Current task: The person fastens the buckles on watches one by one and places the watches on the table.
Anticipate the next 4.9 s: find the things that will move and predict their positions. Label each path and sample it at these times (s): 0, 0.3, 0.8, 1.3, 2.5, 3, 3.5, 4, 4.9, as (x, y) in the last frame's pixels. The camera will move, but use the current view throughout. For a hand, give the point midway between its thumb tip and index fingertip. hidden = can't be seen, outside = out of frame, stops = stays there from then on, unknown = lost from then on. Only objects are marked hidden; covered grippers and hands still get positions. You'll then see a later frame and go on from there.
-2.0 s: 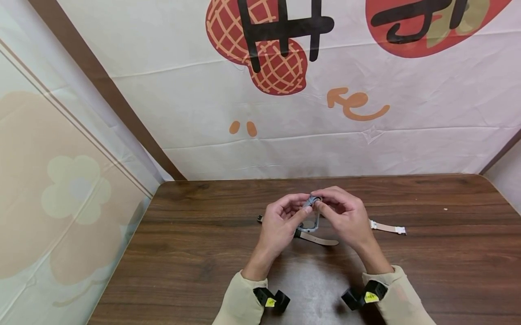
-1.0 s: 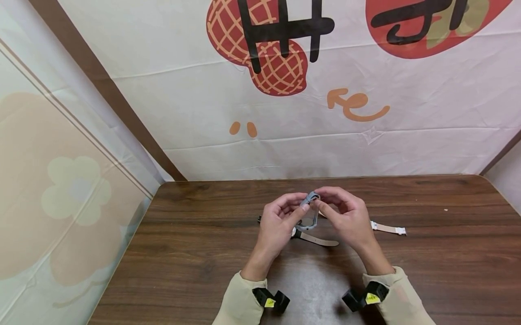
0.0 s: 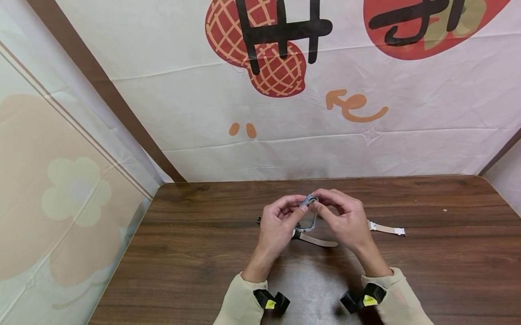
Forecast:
light blue watch: (308, 214) (308, 214) (307, 215) (305, 216) (305, 218) (304, 218) (297, 218) (271, 221) (245, 226)
left hand: (297, 203) (297, 204) (298, 203) (297, 202) (294, 202) (291, 201) (284, 207) (258, 209) (232, 214)
right hand: (302, 200) (301, 201) (300, 201) (298, 202) (298, 206) (297, 204) (290, 204) (265, 208) (239, 215)

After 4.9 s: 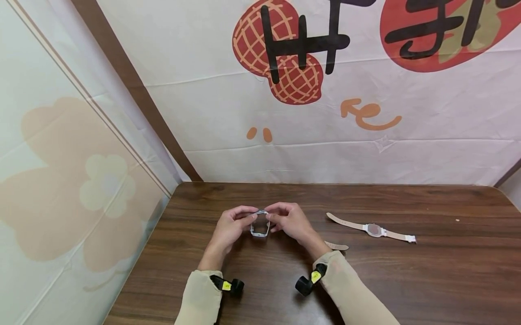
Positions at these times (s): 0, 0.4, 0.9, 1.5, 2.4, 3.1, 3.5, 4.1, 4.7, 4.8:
black watch with beige-lined strap: (335, 246) (335, 246) (335, 246) (335, 246) (335, 246) (335, 246) (335, 246) (335, 246) (302, 233) (303, 234)
left hand: (247, 213) (243, 213) (243, 213) (242, 212) (240, 211) (236, 204) (250, 200) (264, 201) (272, 208) (273, 209)
right hand: (254, 214) (249, 215) (250, 214) (250, 213) (251, 213) (267, 207) (285, 209) (306, 224) (315, 250) (317, 252)

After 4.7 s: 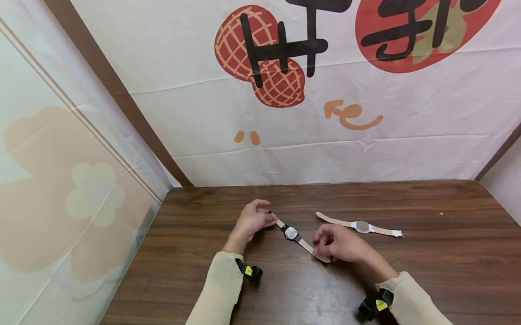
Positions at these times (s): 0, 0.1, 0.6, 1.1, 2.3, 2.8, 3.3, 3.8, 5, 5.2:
black watch with beige-lined strap: (291, 233) (292, 234) (294, 235) (298, 231) (298, 223) (302, 216) (301, 217) (302, 219) (302, 230) (307, 231)
left hand: (262, 210) (263, 210) (264, 210) (266, 208) (269, 204) (268, 198) (269, 199) (273, 199) (282, 200) (284, 201)
right hand: (304, 249) (306, 251) (312, 253) (318, 245) (319, 219) (327, 202) (327, 197) (325, 198) (315, 204) (315, 203)

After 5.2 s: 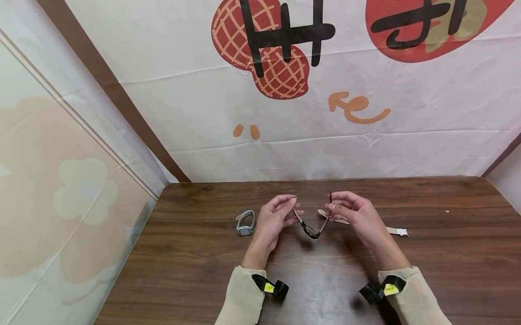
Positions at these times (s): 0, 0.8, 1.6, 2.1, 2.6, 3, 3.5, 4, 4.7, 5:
left hand: (286, 199) (288, 198) (289, 200) (292, 198) (297, 200) (300, 202) stops
right hand: (318, 202) (318, 201) (317, 206) (312, 210) (308, 212) stops

